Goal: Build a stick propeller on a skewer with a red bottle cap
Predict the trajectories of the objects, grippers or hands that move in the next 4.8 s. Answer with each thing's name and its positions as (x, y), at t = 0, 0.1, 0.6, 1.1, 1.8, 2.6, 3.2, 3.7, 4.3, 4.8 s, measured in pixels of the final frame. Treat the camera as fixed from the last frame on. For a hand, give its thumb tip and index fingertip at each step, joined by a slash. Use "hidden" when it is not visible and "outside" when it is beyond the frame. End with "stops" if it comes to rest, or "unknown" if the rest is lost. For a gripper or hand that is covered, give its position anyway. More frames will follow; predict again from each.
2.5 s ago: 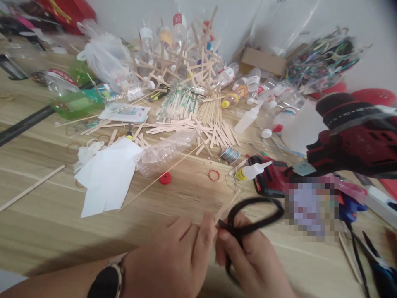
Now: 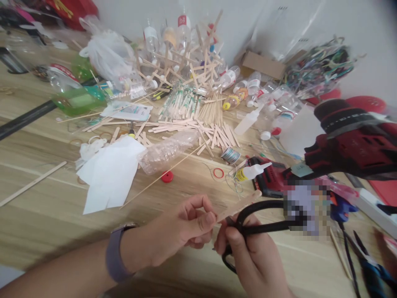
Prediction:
black scissors: (239, 228) (239, 230) (239, 239) (239, 236) (257, 222) (221, 220) (222, 221) (229, 232) (231, 225) (222, 220)
flat wooden craft stick: (230, 211) (231, 211) (235, 229) (232, 225) (219, 200) (214, 199) (212, 200) (218, 203) (216, 203) (213, 194)
left hand: (220, 215)/(206, 222) (220, 214)/(206, 222) (224, 216)/(207, 223) (219, 214)/(205, 223) (209, 200)/(213, 205) (206, 204)/(209, 208) (204, 212)/(209, 212) (209, 219)/(215, 218) (209, 223)/(217, 212) (203, 207)/(209, 199)
right hand: (228, 225)/(221, 252) (227, 224)/(221, 251) (227, 229)/(234, 274) (218, 223)/(235, 270) (238, 217)/(237, 226) (232, 215)/(222, 214) (230, 213)/(221, 218) (229, 219)/(219, 215) (214, 212)/(215, 231) (223, 212)/(217, 204)

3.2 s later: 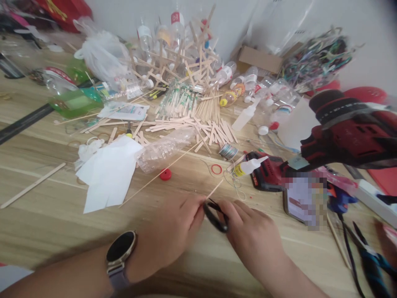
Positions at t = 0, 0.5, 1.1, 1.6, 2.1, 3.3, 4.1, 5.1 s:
black scissors: (220, 215) (226, 226) (228, 218) (219, 214) (217, 210) (229, 212) (227, 208) (224, 220)
flat wooden craft stick: (210, 195) (215, 197) (213, 197) (211, 189) (208, 188) (199, 187) (209, 195) (210, 205)
left hand: (202, 207)/(207, 207) (206, 214)/(212, 213) (206, 217)/(214, 207) (201, 202)/(206, 194) (199, 200)/(202, 204) (207, 194)/(201, 202) (206, 199)/(206, 209) (205, 208)/(202, 218)
right hand: (227, 207)/(219, 212) (225, 212)/(217, 209) (211, 206)/(212, 225) (220, 206)/(214, 199) (219, 204)/(212, 198) (219, 208)/(214, 208) (218, 206)/(213, 205) (231, 216)/(221, 208)

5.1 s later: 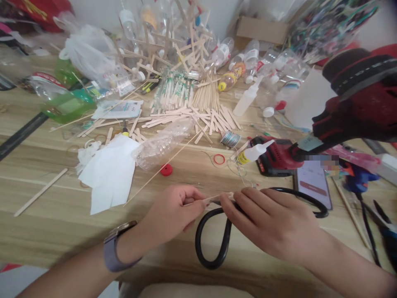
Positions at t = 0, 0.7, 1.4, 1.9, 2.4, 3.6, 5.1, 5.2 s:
black scissors: (228, 212) (228, 218) (218, 217) (222, 209) (226, 201) (233, 193) (221, 204) (221, 204)
flat wooden craft stick: (213, 198) (214, 201) (209, 200) (212, 191) (209, 186) (210, 178) (209, 180) (210, 182)
left hand: (209, 201)/(206, 211) (207, 203)/(199, 213) (204, 202)/(198, 214) (204, 192)/(200, 204) (203, 188)/(202, 192) (212, 198)/(213, 191) (203, 194)/(211, 197) (203, 198)/(213, 195)
right hand: (236, 208)/(225, 199) (235, 213)/(223, 204) (223, 208)/(219, 205) (228, 201)/(222, 194) (233, 191)/(224, 182) (227, 188)/(221, 204) (231, 200)/(220, 193) (231, 200)/(222, 194)

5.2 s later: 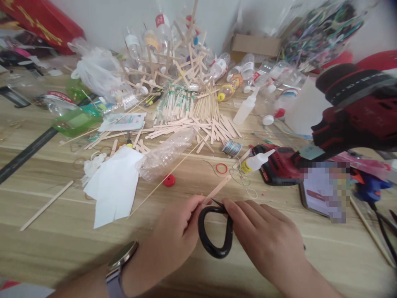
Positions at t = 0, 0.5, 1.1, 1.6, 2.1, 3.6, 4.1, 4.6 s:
black scissors: (225, 217) (223, 216) (231, 211) (224, 215) (234, 209) (227, 227) (223, 222) (225, 218)
flat wooden craft stick: (212, 193) (212, 196) (212, 196) (213, 192) (211, 183) (215, 199) stops
left hand: (206, 210)/(216, 206) (202, 215)/(213, 205) (202, 218)/(210, 200) (205, 212)/(215, 206) (195, 207)/(209, 186) (204, 207)/(201, 224) unknown
right hand: (234, 212)/(225, 206) (237, 211)/(224, 206) (219, 207)/(218, 236) (233, 207)/(220, 202) (223, 209)/(227, 236) (238, 227)/(226, 209) (242, 224)/(225, 208) (241, 215)/(227, 206)

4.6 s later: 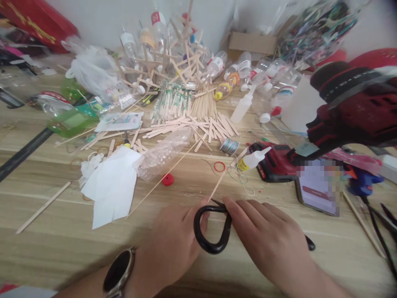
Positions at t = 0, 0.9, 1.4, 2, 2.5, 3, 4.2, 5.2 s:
black scissors: (223, 215) (226, 204) (220, 209) (241, 207) (225, 206) (226, 201) (223, 199) (229, 214)
flat wooden craft stick: (212, 195) (208, 190) (207, 190) (205, 189) (211, 193) (213, 195) (201, 198) (188, 182)
left hand: (204, 215)/(211, 205) (199, 213)/(207, 197) (203, 207)/(213, 197) (200, 201)/(204, 199) (204, 204)/(205, 218) (206, 204)/(207, 221) (199, 203)/(185, 221) (188, 188)/(178, 207)
right hand: (238, 212)/(225, 203) (218, 200)/(216, 213) (229, 206)/(217, 197) (230, 204)/(231, 220) (221, 204)/(225, 220) (226, 198)/(226, 206) (213, 201)/(211, 204) (218, 220)/(229, 223)

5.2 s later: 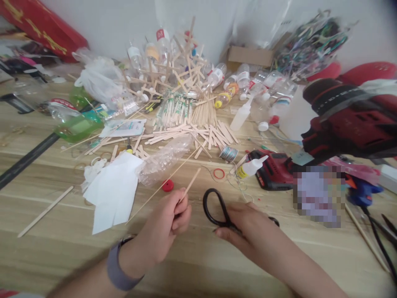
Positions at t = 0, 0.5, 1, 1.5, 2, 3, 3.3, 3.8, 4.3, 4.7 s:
black scissors: (228, 222) (234, 235) stops
flat wooden craft stick: (187, 189) (208, 241) (244, 196) (249, 192) (257, 193) (239, 210) (238, 216) (237, 217) (252, 199) (231, 199)
bamboo skewer with craft stick crosspiece: hidden hidden (171, 168) (169, 175) (223, 199) (228, 220) (228, 221) (229, 223) (219, 208) (226, 219)
left hand: (187, 194)/(178, 213) (208, 229)/(208, 251) (196, 155)/(200, 157) (201, 161)/(200, 164) (220, 195)/(218, 208) (222, 221)/(239, 231) (215, 222)/(228, 233) (214, 226)/(229, 236) (210, 210)/(216, 218) (216, 222)/(223, 221)
right hand: (217, 227)/(228, 231) (228, 226)/(217, 228) (249, 201)/(236, 209) (257, 196)/(238, 200) (264, 199)/(249, 213) (246, 216)/(244, 240) (242, 220)/(240, 242) (241, 222)/(240, 244) (271, 195)/(259, 214) (235, 197)/(228, 194)

